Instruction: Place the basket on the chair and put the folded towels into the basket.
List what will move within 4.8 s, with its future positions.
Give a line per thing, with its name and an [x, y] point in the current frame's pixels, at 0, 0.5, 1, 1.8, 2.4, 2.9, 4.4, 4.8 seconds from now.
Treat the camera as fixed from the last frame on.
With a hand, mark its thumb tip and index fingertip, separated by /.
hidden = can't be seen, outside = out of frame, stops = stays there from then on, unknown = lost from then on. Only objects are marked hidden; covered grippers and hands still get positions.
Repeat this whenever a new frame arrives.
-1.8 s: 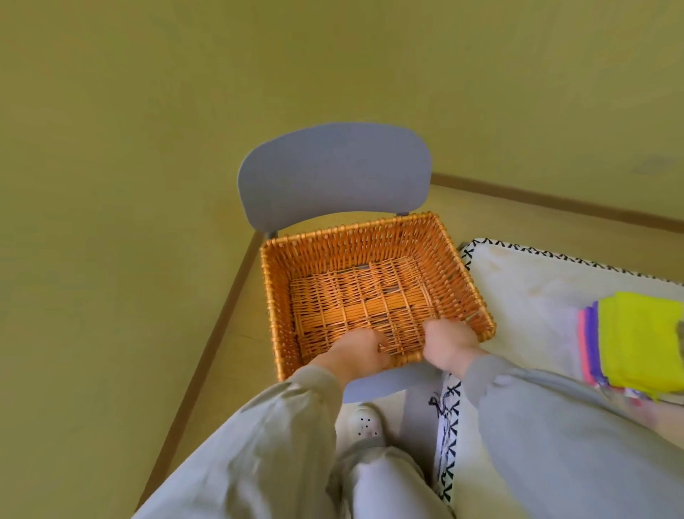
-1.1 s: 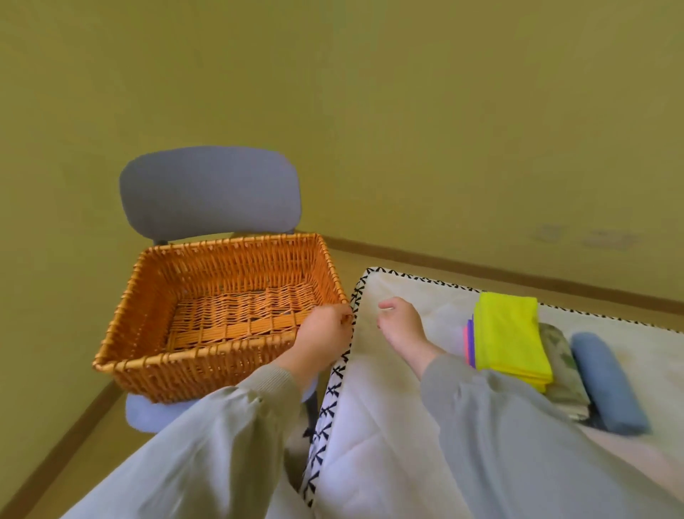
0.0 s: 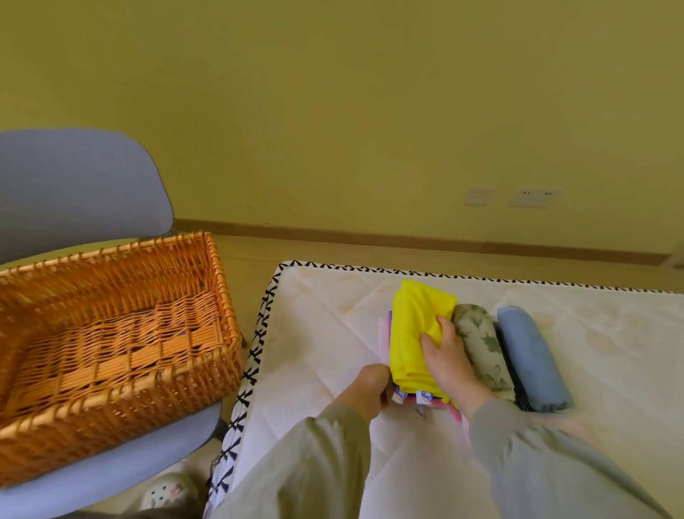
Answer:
folded yellow towels: [419, 337] [345, 349] [298, 374] [317, 348] [240, 321] [196, 346] outside outside
folded purple and pink towel stack: [395, 364] [318, 388] [276, 490] [276, 490] [286, 440] [291, 368] outside [27, 335]
left hand: [393, 379]/[404, 381] [304, 367]/[338, 371] [280, 360]/[281, 360] [306, 345]/[304, 342] [222, 325]/[236, 319] [188, 352]/[198, 339] outside outside
right hand: [422, 332]/[435, 314] [348, 346]/[362, 322] [312, 364]/[319, 334] [362, 305]/[339, 322] [300, 397]/[306, 400] [314, 334]/[321, 335] [42, 319]/[39, 324] [50, 315]/[49, 320]

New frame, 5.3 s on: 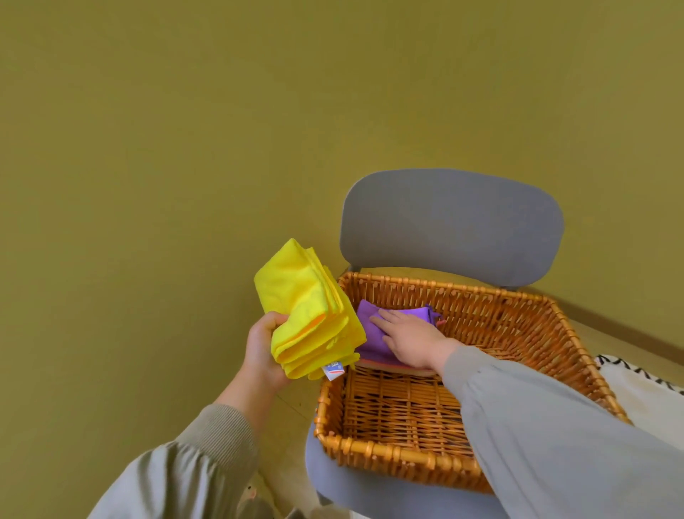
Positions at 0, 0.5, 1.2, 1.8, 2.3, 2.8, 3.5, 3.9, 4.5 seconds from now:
folded yellow towels: [310, 310] [386, 311] [470, 356] [438, 401] [406, 416] [409, 419] [410, 414] stops
left hand: [294, 323]/[300, 314] [368, 314]/[365, 308] [439, 329]/[405, 314] [394, 387]/[369, 363] [359, 381]/[342, 346] [389, 405]/[377, 388] [379, 363]/[389, 318] [373, 358]/[387, 314] [392, 343]/[385, 313]
right hand: [383, 333]/[372, 313] [432, 307]/[400, 326] [493, 351]/[481, 329] [458, 388]/[456, 385] [417, 397]/[415, 390] [418, 405]/[427, 374] [417, 336]/[424, 349] [407, 338]/[405, 342] [408, 327]/[410, 299]

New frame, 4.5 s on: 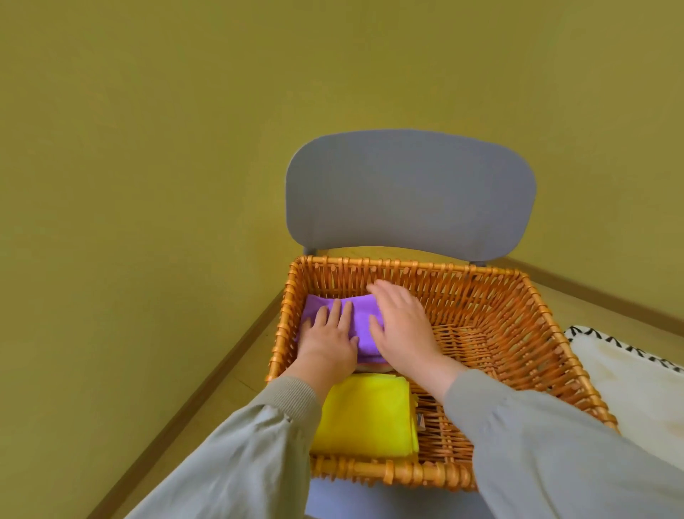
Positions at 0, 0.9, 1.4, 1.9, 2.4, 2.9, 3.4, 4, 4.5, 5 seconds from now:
rolled pale pink towel: hidden hidden hidden outside outside outside outside outside [634, 415] [504, 362]
left hand: [354, 331]/[346, 299] [428, 333]/[414, 282] [667, 441]/[679, 383] outside outside outside outside outside [626, 434]/[569, 401] [410, 333]/[389, 315]
right hand: [369, 313]/[371, 282] [463, 319]/[470, 287] outside outside outside outside outside outside [683, 345]/[628, 304] [490, 329]/[487, 319]

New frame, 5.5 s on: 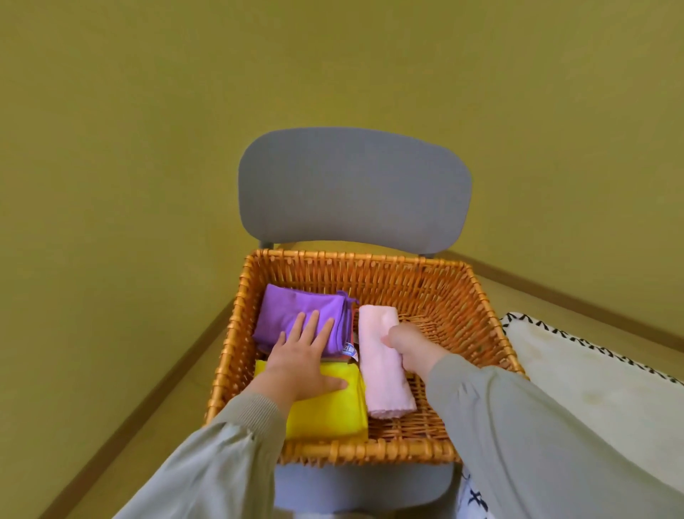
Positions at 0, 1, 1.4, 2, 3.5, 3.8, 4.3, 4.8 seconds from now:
rolled pale pink towel: [384, 360] [380, 368] [378, 372] [390, 372] stops
leaf-print and white towel bundle: outside outside outside outside outside outside outside [653, 481]
left hand: [346, 378]/[329, 314] [346, 375]/[329, 316] [346, 401]/[330, 322] [393, 360]/[376, 313] outside/[633, 518] outside outside/[625, 515] outside/[608, 494]
right hand: [383, 342]/[389, 336] [378, 375]/[372, 319] [368, 405]/[355, 328] [427, 352]/[419, 317] outside outside outside outside

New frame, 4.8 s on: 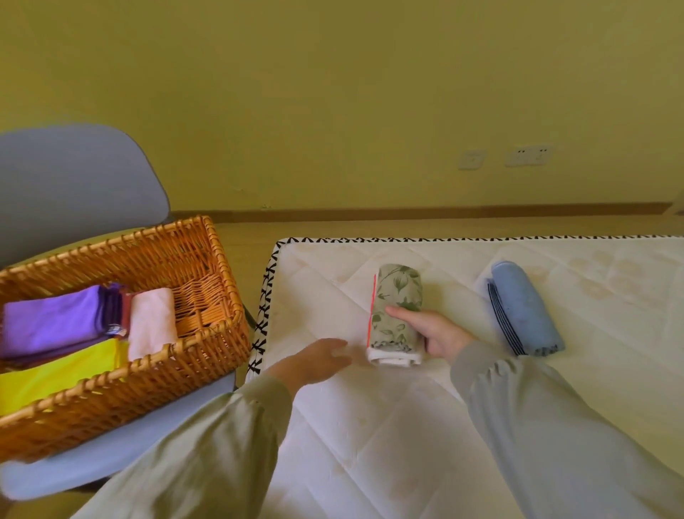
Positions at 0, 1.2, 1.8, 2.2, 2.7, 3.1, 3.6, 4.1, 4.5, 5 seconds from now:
rolled pale pink towel: [152, 322] [152, 322] [152, 322] [152, 322] [142, 329] [135, 325] [150, 275] [155, 287] [165, 283] [149, 275]
leaf-print and white towel bundle: [395, 314] [149, 283] [83, 284] [16, 294] [52, 308] [50, 308] [57, 312] [56, 312] [57, 312] [53, 280]
left hand: [350, 355]/[345, 337] [111, 330]/[121, 307] [105, 289]/[124, 288] [33, 297]/[49, 291] [64, 307]/[74, 309] [61, 307]/[70, 310] [66, 310]/[76, 312] [68, 310]/[68, 312] [66, 310]/[68, 311] [75, 279]/[78, 280]
right hand: [382, 313]/[383, 314] [156, 272]/[177, 269] [100, 268]/[121, 273] [152, 318]/[185, 320] [138, 325]/[167, 328] [118, 326]/[152, 324] [160, 275]/[167, 272] [160, 279]/[167, 282] [174, 290]/[168, 281] [78, 271]/[85, 284]

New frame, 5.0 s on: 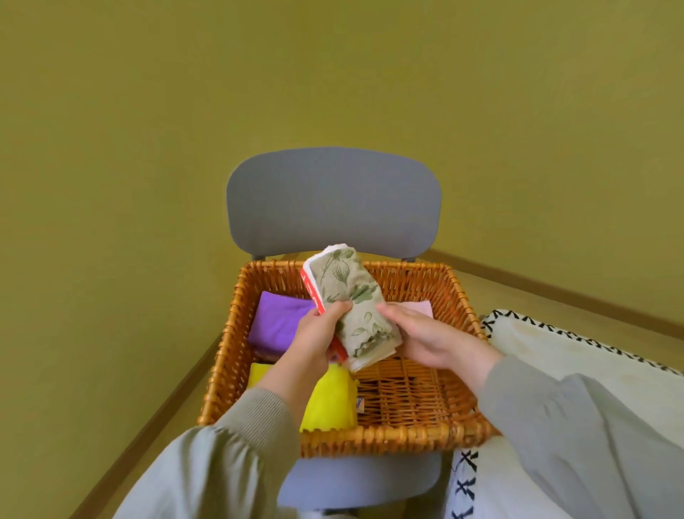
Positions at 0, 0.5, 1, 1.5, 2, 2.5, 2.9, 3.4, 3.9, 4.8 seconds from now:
leaf-print and white towel bundle: [351, 306] [383, 312] [397, 322] [410, 329] [401, 358] [401, 356] [394, 356] stops
left hand: [351, 305]/[350, 305] [387, 316]/[380, 309] [399, 320]/[379, 303] [382, 306]/[353, 294] [377, 346]/[357, 320] [385, 379]/[387, 324] [366, 368]/[382, 328] [449, 349]/[448, 313] outside [654, 498]/[649, 460]
right hand: [372, 306]/[354, 311] [404, 336]/[397, 309] [423, 336]/[418, 316] [440, 327]/[429, 316] [415, 336]/[417, 331] [409, 344]/[403, 315] [419, 362]/[406, 327] [503, 345]/[499, 320] outside outside

